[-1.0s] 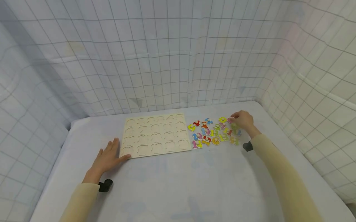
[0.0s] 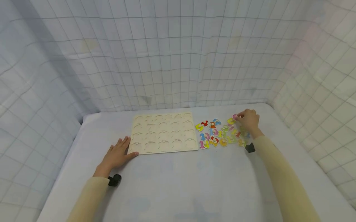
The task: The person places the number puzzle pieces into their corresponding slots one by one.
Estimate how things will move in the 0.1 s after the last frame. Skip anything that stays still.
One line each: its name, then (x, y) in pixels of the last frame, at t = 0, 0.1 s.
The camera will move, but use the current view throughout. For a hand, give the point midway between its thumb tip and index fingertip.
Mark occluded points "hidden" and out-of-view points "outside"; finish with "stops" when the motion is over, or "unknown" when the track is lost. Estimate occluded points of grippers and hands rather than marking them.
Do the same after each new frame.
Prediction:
pink number 0 piece: (236, 117) (228, 114)
right hand: (230, 117) (222, 115)

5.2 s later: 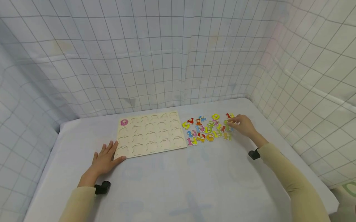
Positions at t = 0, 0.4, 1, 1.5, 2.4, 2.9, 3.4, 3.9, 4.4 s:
red-orange number 1 piece: (199, 122) (199, 122) (199, 122) (199, 122) (186, 115) (147, 117) (136, 122) stops
right hand: (222, 122) (222, 122) (217, 122) (195, 121) (179, 116) (140, 119) (129, 121) stops

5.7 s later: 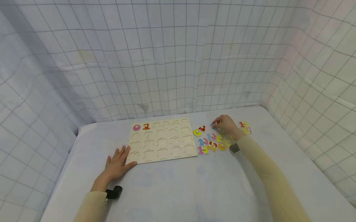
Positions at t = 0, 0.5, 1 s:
blue number 2 piece: (214, 124) (213, 124) (205, 121)
right hand: (207, 125) (208, 125) (200, 122)

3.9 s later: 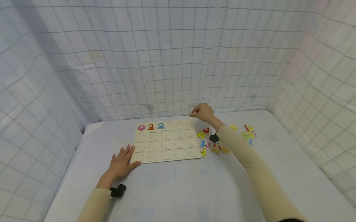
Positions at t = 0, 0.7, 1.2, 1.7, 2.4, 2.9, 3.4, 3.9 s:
green number 3 piece: hidden (227, 134) (227, 134) (225, 130) (185, 124) (171, 125) stops
right hand: (185, 115) (223, 130) (222, 134) (220, 130) (179, 123) (166, 124) stops

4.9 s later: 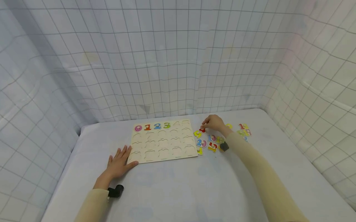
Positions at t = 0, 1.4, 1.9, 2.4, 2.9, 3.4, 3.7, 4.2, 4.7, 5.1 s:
red number 4 piece: (202, 129) (182, 125) (176, 125) stops
yellow number 5 piece: (197, 134) (197, 134) (197, 134) (197, 134) (197, 134) (197, 134) (197, 133) (197, 133) (187, 126) (184, 123)
right hand: (196, 126) (177, 124) (170, 124) (170, 124) (174, 123) (188, 128) (191, 133) (191, 133) (182, 125) (180, 123)

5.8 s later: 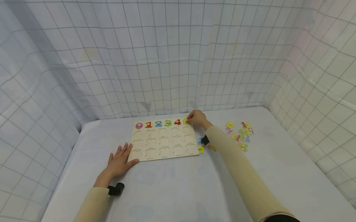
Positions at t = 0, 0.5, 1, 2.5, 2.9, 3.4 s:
lime green number 6 piece: (242, 131) (242, 131) hidden (241, 131) (239, 130) (207, 123)
right hand: (181, 121) (181, 121) (203, 118) (234, 130) (234, 131) (202, 122)

